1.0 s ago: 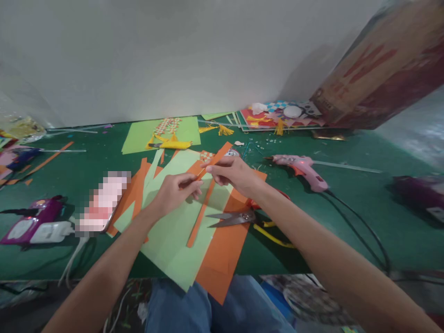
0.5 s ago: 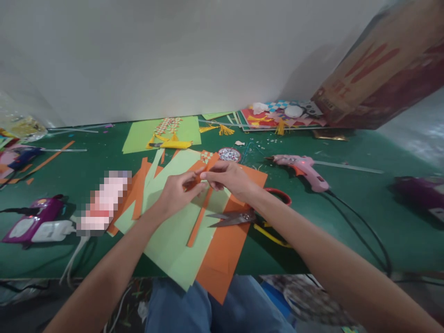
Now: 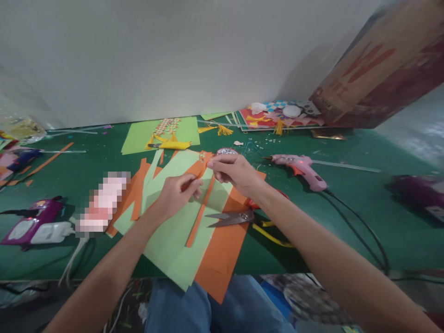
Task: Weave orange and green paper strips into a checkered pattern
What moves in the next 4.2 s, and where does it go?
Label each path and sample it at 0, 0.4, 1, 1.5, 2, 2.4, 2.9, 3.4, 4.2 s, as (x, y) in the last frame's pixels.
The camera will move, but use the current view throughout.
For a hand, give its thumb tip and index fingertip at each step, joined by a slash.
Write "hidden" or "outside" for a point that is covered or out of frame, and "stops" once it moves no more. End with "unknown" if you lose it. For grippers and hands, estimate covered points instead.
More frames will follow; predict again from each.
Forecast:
narrow orange paper strip: (202, 172) (199, 174) (198, 173) (199, 178) (197, 182) stops
right hand: (204, 165)/(208, 169) (201, 169)/(199, 173) (201, 170)/(213, 178) (199, 177)/(210, 180) stops

